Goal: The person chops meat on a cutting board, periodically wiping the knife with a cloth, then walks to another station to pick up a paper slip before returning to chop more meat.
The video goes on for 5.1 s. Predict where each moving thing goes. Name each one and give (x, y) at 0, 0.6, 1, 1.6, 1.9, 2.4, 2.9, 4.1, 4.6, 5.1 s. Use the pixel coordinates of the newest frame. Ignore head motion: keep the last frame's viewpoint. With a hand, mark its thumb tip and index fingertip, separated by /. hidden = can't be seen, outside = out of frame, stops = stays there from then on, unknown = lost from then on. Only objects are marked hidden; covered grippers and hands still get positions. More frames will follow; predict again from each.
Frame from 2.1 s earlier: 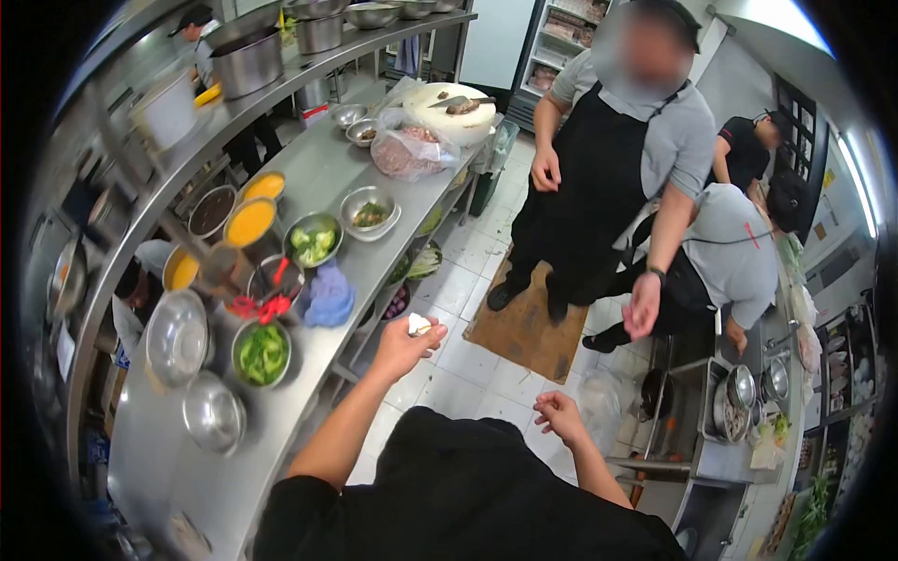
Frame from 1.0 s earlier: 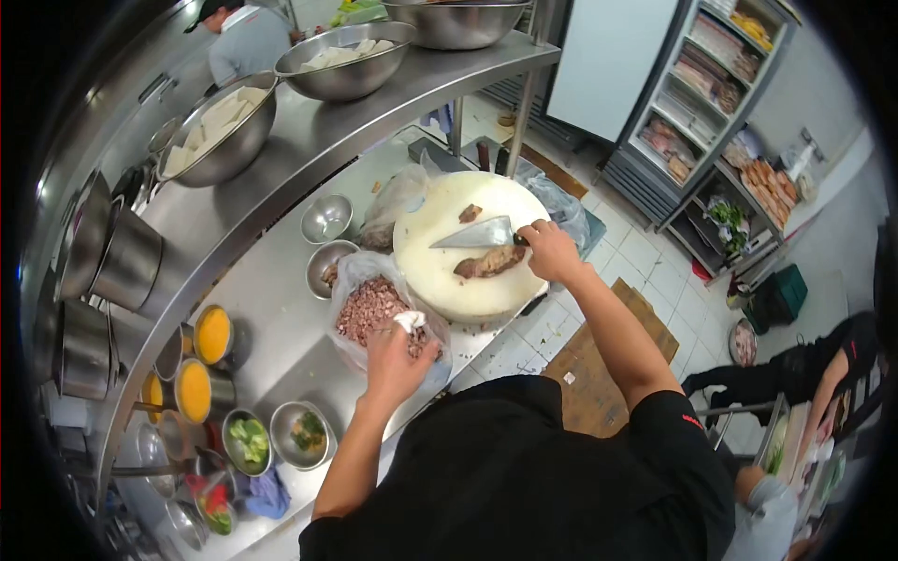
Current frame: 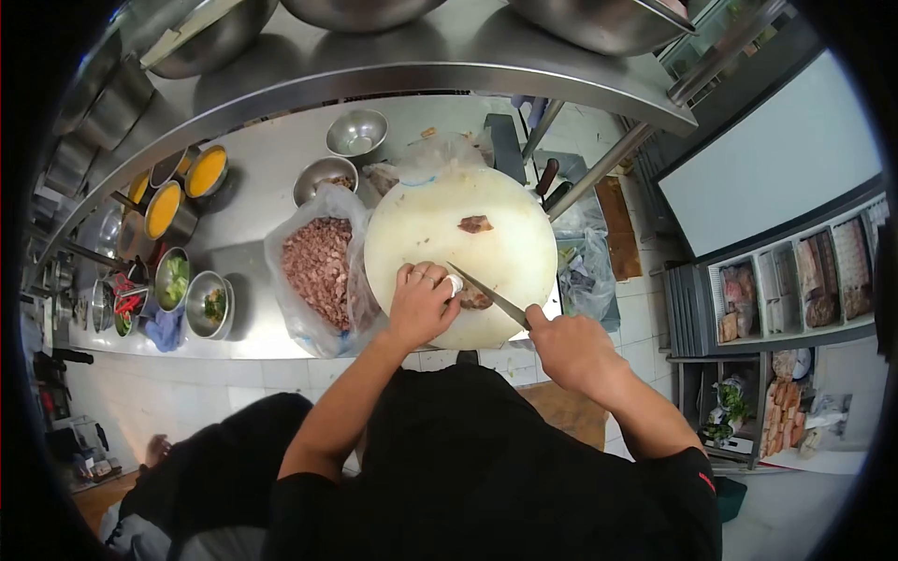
kitchen knife with dark handle: (497, 300) (484, 289) (499, 304) (482, 295) (475, 281) (485, 304) (486, 302) (481, 302) (475, 302) (481, 311)
long slab of cooked meat: (466, 295) (464, 294) (463, 296) (448, 287) (452, 290) (455, 293) (454, 291) (450, 289) (454, 291) (458, 290)
left hand: (456, 296)/(452, 284) (452, 293)/(449, 282) (451, 295)/(449, 283) (433, 284)/(433, 273) (435, 286)/(436, 274) (433, 287)/(436, 273) (435, 289)/(435, 276) (431, 285)/(433, 275) (442, 292)/(443, 283) (439, 291)/(438, 280)
right hand: (544, 339)/(544, 321) (528, 313)/(528, 303) (551, 330)/(547, 317) (531, 325)/(527, 314) (513, 306)/(514, 298) (532, 334)/(532, 323) (527, 333)/(527, 321) (524, 334)/(524, 322) (507, 329)/(509, 319) (527, 352)/(525, 341)

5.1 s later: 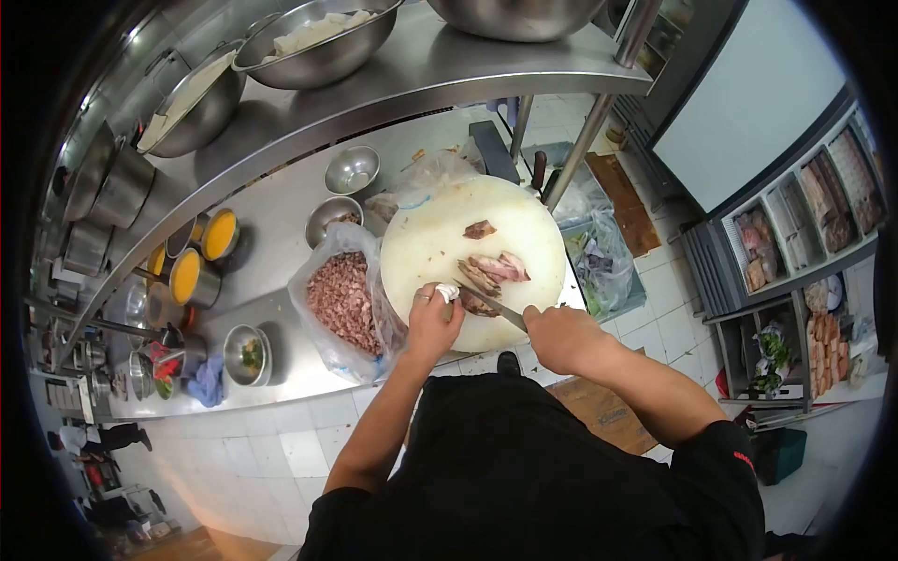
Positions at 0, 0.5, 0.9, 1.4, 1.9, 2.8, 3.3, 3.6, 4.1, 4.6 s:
kitchen knife with dark handle: (500, 309) (491, 298) (489, 306) (491, 302) (486, 305) (488, 300) (482, 312) (521, 266) (561, 253) (531, 236)
long slab of cooked meat: (477, 295) (477, 288) (476, 288) (482, 281) (482, 284) (483, 278) (484, 282) (484, 283) (502, 282) (499, 276)
small chunk of cooked meat: (480, 230) (480, 230) (480, 230) (480, 230) (480, 230) (480, 230) (480, 230) (480, 230) (482, 233) (498, 242)
left hand: (456, 298)/(453, 288) (454, 297)/(450, 289) (451, 299)/(451, 290) (450, 297)/(448, 290) (451, 296)/(450, 290) (447, 297)/(445, 291) (446, 297)/(446, 290) (481, 300)/(456, 268) (501, 234)/(476, 220) (482, 253)/(470, 249)
right hand: (547, 337)/(544, 326) (519, 314)/(529, 305) (538, 327)/(537, 317) (542, 331)/(538, 316) (525, 324)/(527, 317) (520, 324)/(530, 317) (524, 336)/(527, 325) (560, 286)/(563, 277) (592, 276)/(594, 269) (574, 247)/(568, 239)

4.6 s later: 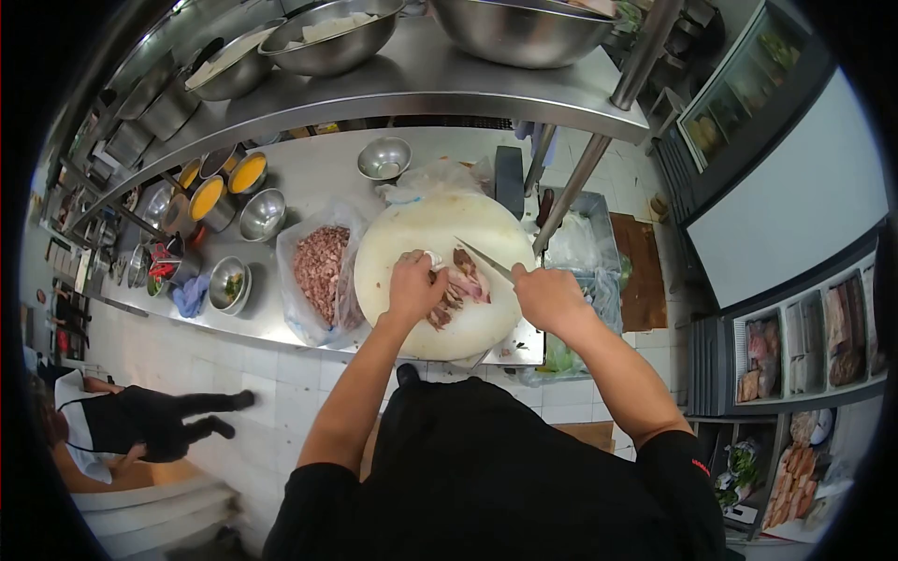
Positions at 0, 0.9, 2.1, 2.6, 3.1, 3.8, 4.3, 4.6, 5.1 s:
kitchen knife with dark handle: (491, 262) (473, 261) (476, 267) (460, 266) (462, 274) (453, 265) (454, 264) (451, 268) (442, 275)
left hand: (444, 265)/(435, 257) (456, 262)/(454, 255) (464, 299)/(449, 271) (434, 283)/(429, 269) (447, 283)/(445, 271) (445, 285)/(441, 274) (431, 283)/(422, 269) (438, 287)/(430, 273) (437, 288)/(430, 276)
right hand: (530, 287)/(529, 277) (509, 284)/(513, 278) (504, 298)/(515, 289) (495, 299)/(499, 290) (492, 294)/(496, 290) (486, 284)/(488, 278) (490, 289)/(497, 283) (487, 287)/(489, 281) (481, 298)/(483, 296)

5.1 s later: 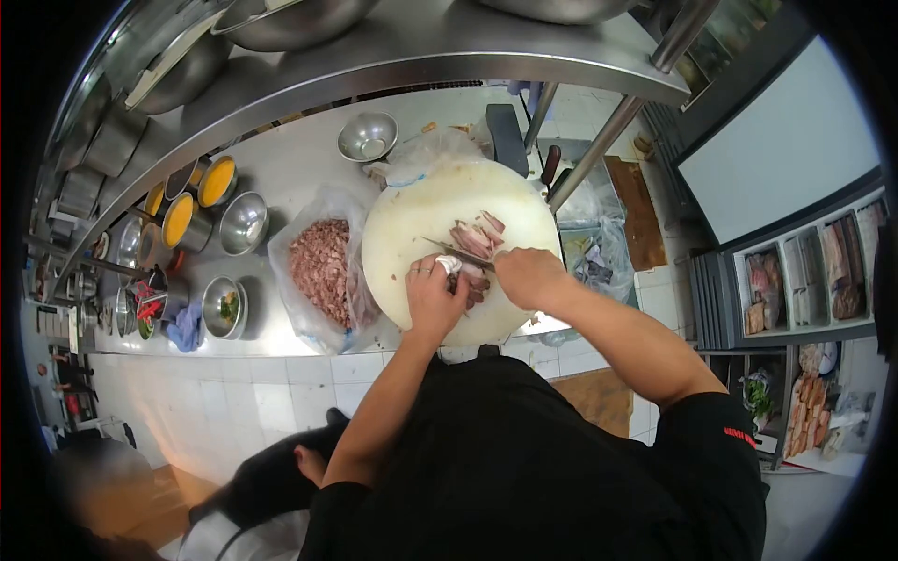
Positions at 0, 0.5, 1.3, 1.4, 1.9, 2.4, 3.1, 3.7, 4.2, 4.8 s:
kitchen knife with dark handle: (467, 257) (466, 258) (480, 280) (479, 279) (497, 264) (479, 268) (457, 264) (445, 276) (435, 285) (431, 275)
long slab of cooked meat: (473, 266) (468, 269) (471, 265) (473, 263) (478, 263) (473, 260) (465, 265) (461, 264) (456, 266) (450, 255)
left hand: (461, 270)/(453, 259) (449, 281)/(437, 270) (460, 283)/(460, 274) (459, 280)/(457, 272) (463, 268)/(460, 259) (455, 271)/(450, 259) (447, 285)/(435, 266) (439, 295)/(433, 284) (429, 300)/(424, 291) (410, 318)/(396, 305)
right hand: (514, 276)/(514, 272) (519, 281)/(518, 279) (531, 302)/(526, 288) (520, 303)/(518, 293) (539, 286)/(535, 275) (522, 290)/(521, 285) (501, 276)/(500, 269) (489, 283)/(491, 283) (480, 292)/(476, 286) (476, 285)/(474, 280)

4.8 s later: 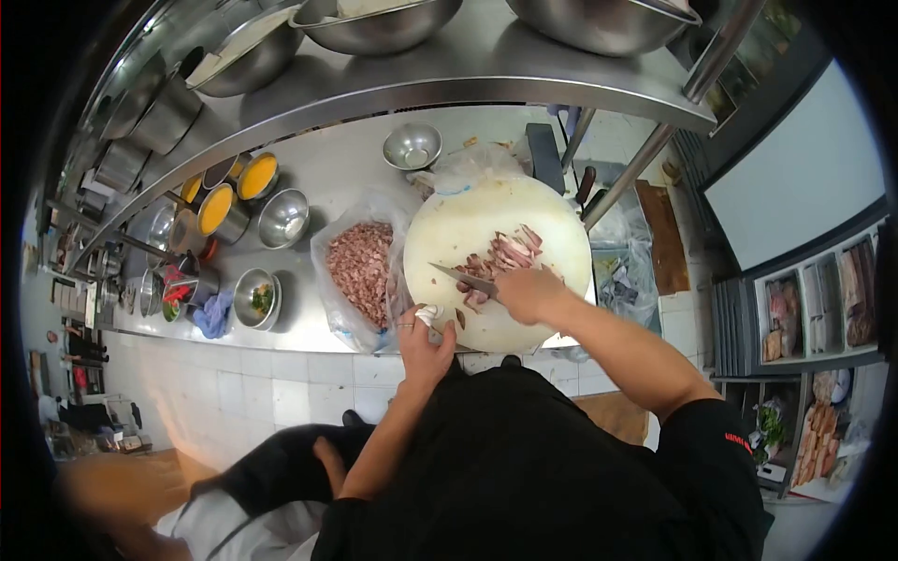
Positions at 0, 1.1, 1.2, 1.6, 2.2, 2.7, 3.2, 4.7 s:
kitchen knife with dark handle: (471, 280) (528, 241) (515, 260) (567, 274) (521, 260) (574, 292) (580, 295) (536, 276)
long slab of cooked meat: (491, 264) (502, 267) (497, 278) (508, 284) (497, 287) (517, 293) (498, 287) (511, 304)
left hand: (449, 320)/(436, 307) (511, 299)/(472, 227) (513, 307)/(477, 233) (507, 319)/(506, 257) (503, 319)/(489, 239) (509, 325)/(520, 277) (546, 296)/(531, 271) (527, 281)/(528, 274)
right hand: (514, 293)/(512, 289) (546, 270)/(551, 266) (544, 284)/(547, 277) (587, 318)/(597, 309) (532, 303)/(541, 298) (580, 328)/(588, 322) (591, 334)/(601, 328) (558, 316)/(562, 310)

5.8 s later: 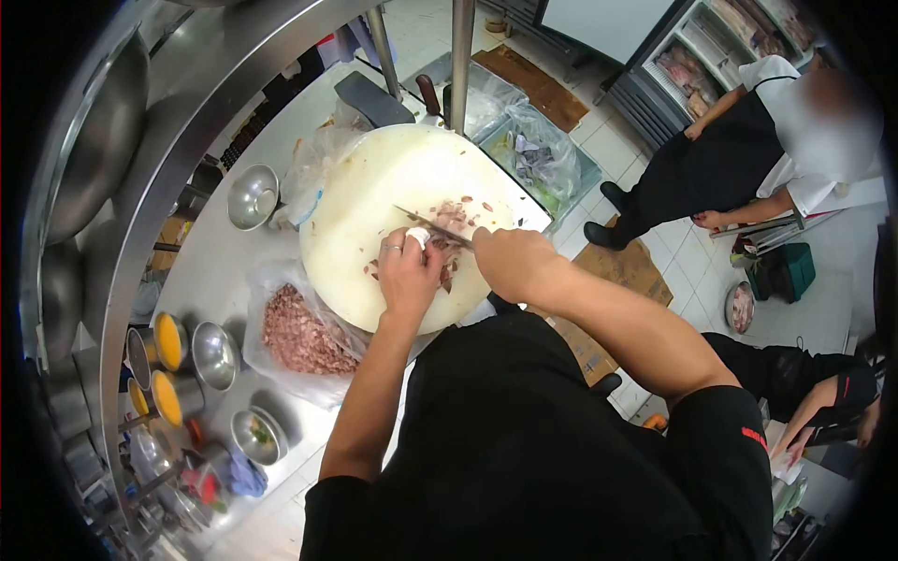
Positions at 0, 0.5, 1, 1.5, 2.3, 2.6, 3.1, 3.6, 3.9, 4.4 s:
kitchen knife with dark handle: (442, 231) (434, 234) (430, 238) (422, 245) (426, 247) (431, 266) (424, 271) (421, 268) (407, 255) (404, 260)
long slab of cooked meat: (446, 247) (441, 251) (438, 256) (437, 253) (434, 263) (428, 250) (423, 252) (418, 252) (415, 246) (409, 265)
left hand: (425, 241)/(421, 233) (423, 245)/(418, 240) (419, 255)/(412, 245) (417, 256)/(409, 249) (408, 262)/(402, 254) (407, 266)/(400, 258) (400, 273)/(392, 265) (395, 277)/(386, 270) (398, 276)/(391, 270) (374, 291)/(349, 288)
right hand: (497, 256)/(498, 249) (492, 261)/(492, 251) (481, 257)/(480, 248) (475, 260)/(477, 251) (473, 254)/(480, 246) (491, 286)/(490, 273) (471, 284)/(476, 268) (476, 274)/(476, 263) (451, 257)/(457, 242) (458, 257)/(457, 246)

